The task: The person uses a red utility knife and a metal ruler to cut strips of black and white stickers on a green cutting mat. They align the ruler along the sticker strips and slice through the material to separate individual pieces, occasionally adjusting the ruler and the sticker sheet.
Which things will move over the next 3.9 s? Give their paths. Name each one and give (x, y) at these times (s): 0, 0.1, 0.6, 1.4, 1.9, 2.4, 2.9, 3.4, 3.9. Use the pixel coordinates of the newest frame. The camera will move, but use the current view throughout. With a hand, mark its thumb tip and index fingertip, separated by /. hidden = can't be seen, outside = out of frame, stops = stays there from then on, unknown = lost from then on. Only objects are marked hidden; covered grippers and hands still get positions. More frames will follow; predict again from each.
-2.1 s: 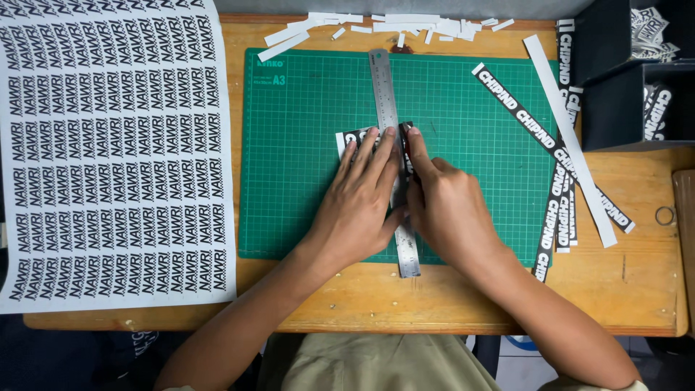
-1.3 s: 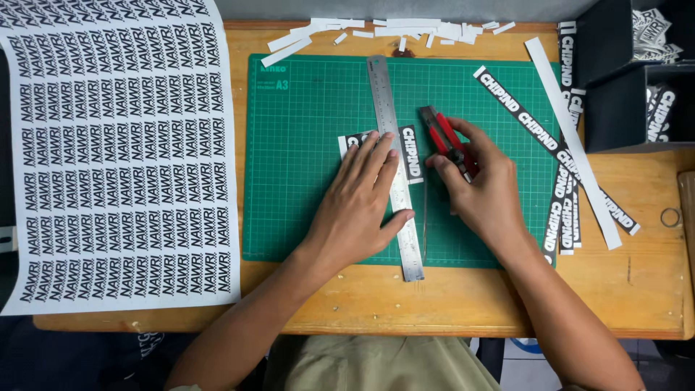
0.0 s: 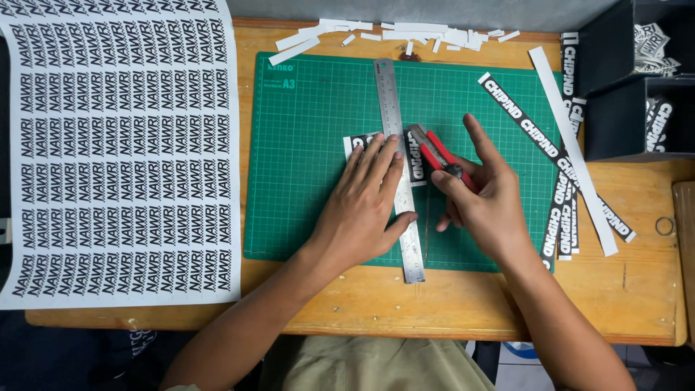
red utility knife: (439, 157) (441, 156) (430, 125) (454, 136) (437, 172) (446, 166) (441, 166) (450, 163) (446, 155)
single CHIPIND sticker: (416, 157) (416, 157) (412, 158) (452, 117) stops
left hand: (414, 218)/(400, 158) (414, 218)/(400, 158) (414, 218)/(401, 158) (414, 216)/(395, 159) (411, 218)/(388, 162) (411, 217)/(389, 163) (411, 218)/(390, 163) (405, 224)/(387, 171) (395, 215)/(392, 164)
right hand: (439, 178)/(465, 120) (441, 174)/(464, 125) (410, 144)/(451, 87) (445, 153)/(451, 117) (440, 190)/(433, 151) (446, 184)/(445, 144) (441, 185)/(439, 143) (447, 180)/(447, 144) (440, 174)/(447, 133)

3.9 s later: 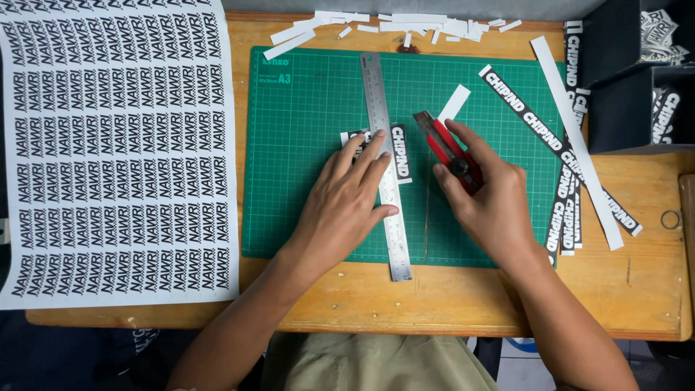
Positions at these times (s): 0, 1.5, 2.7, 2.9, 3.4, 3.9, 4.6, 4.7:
red utility knife: (445, 149) (435, 154) (428, 145) (429, 144) (434, 131) stops
metal ruler: (386, 166) (386, 162) (386, 163) (386, 162) (387, 152) stops
left hand: (394, 211)/(390, 159) (405, 215)/(390, 151) (402, 215)/(392, 151) (401, 213)/(391, 148) (402, 204)/(393, 138) stops
right hand: (439, 169)/(446, 127) (432, 172)/(434, 133) (404, 177)/(436, 121) (404, 174)/(439, 120) (407, 165)/(446, 107) stops

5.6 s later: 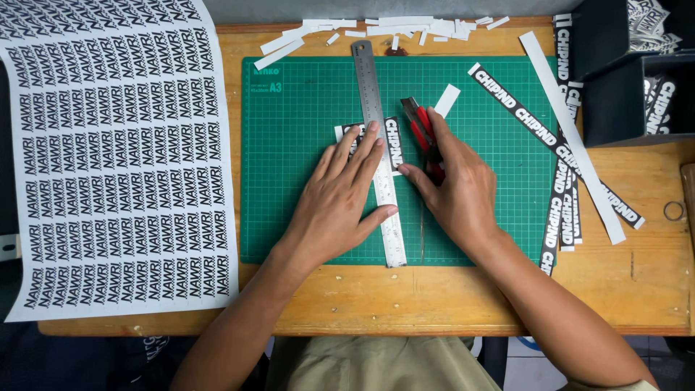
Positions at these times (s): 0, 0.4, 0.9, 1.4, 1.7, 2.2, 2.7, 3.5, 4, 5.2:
red utility knife: (422, 136) (423, 136) (423, 136) (423, 137) (422, 136) (422, 137) (421, 137) (400, 145) (388, 146) (414, 128)
left hand: (398, 206)/(385, 140) (398, 207)/(385, 141) (400, 206)/(384, 140) (399, 207)/(384, 141) (398, 207)/(385, 141) (397, 206)/(384, 140) (397, 207)/(385, 141) (392, 215)/(380, 146) (385, 214)/(378, 154) (388, 219)/(374, 151)
right hand: (401, 168)/(431, 111) (401, 167)/(430, 110) (401, 167)/(430, 110) (403, 168)/(431, 110) (401, 167)/(430, 111) (401, 168)/(430, 112) (401, 168)/(430, 111) (401, 168)/(404, 120) (400, 175)/(392, 124) (411, 156)/(414, 118)

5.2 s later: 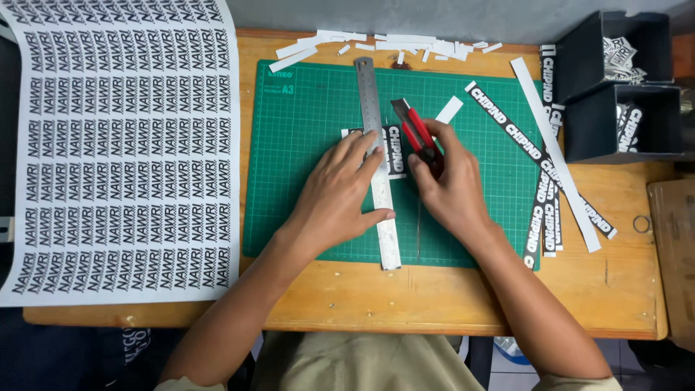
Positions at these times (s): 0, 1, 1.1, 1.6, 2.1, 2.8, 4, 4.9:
red utility knife: (417, 135) (414, 133) (431, 128) (432, 148) (422, 150) (417, 158) (438, 145) (446, 140)
single CHIPIND sticker: (396, 151) (405, 160) (406, 160) (406, 159) (406, 159) (407, 163) (435, 121) (435, 121)
left hand: (389, 218)/(379, 154) (392, 216)/(380, 153) (392, 216)/(380, 152) (392, 216)/(379, 151) (393, 215)/(380, 150) (394, 216)/(380, 149) (407, 218)/(398, 145) (388, 201)/(374, 136)
right hand: (413, 161)/(418, 125) (412, 156)/(414, 124) (426, 156)/(432, 119) (431, 170)/(432, 137) (423, 171)/(422, 142) (418, 180)/(415, 152) (430, 166)/(437, 135) (440, 164)/(448, 135)

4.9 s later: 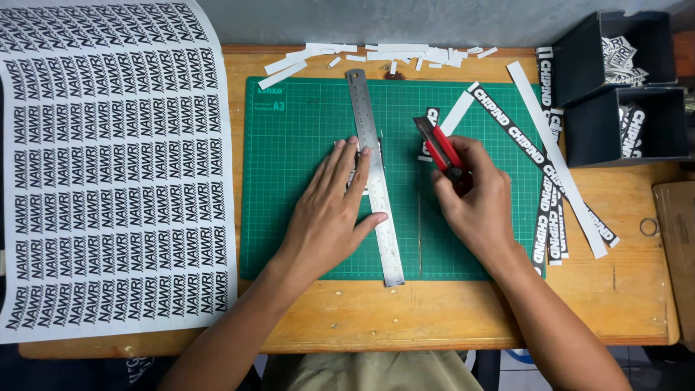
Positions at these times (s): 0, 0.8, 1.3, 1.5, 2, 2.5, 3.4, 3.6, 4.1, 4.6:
red utility knife: (443, 152) (426, 163) (416, 172) (421, 163) (435, 159) (457, 146) (476, 150) stops
metal ruler: (375, 177) (377, 177) (381, 175) (382, 173) (385, 170) stops
small CHIPIND sticker sheet: (359, 171) (379, 175) (385, 174) stops
left hand: (386, 217)/(368, 152) (371, 188)/(368, 145) (395, 208)/(377, 158) (397, 211)/(379, 155) (404, 219)/(390, 156) stops
right hand: (437, 176)/(444, 146) (425, 187)/(427, 158) (418, 194)/(417, 167) (422, 188)/(424, 159) (430, 181)/(436, 150) (441, 168)/(454, 135) (469, 152)/(469, 132) stops

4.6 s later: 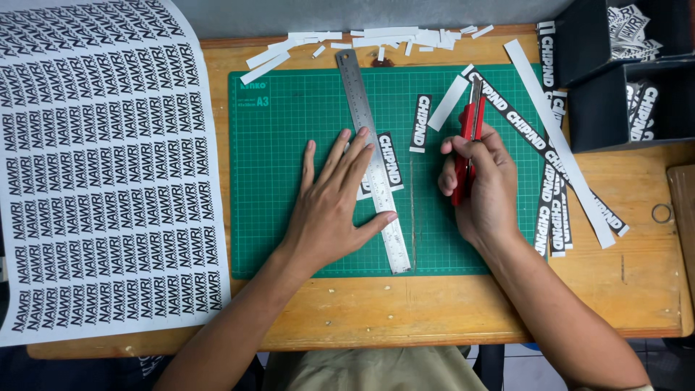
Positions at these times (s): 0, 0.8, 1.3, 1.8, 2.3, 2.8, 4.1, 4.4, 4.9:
red utility knife: (469, 139) (467, 137) (455, 139) (398, 163) (386, 164) (391, 192) (466, 161) (453, 167) (460, 167)
small CHIPIND sticker sheet: (375, 163) (374, 164) (373, 164) (369, 166) (368, 167) (362, 168) (357, 170) stops
single CHIPIND sticker: hidden hidden hidden hidden hidden (386, 162) (428, 169) (420, 167) (419, 168)
long CHIPIND sticker strip: (544, 211) (544, 211) (544, 211) (544, 211) (544, 211) (532, 235) (531, 252) stops
left hand: (400, 215)/(373, 146) (397, 217)/(374, 157) (393, 216)/(377, 159) (388, 221)/(374, 164) (382, 223)/(373, 172) (384, 220)/(374, 170) (411, 237)/(412, 177) stops
right hand: (459, 141)/(461, 118) (458, 141)/(459, 119) (447, 142)/(448, 117) (399, 185)/(399, 137) (388, 187)/(383, 140) (401, 225)/(393, 177) (473, 182)/(468, 162) (443, 179)/(452, 160) (449, 179)/(462, 167)

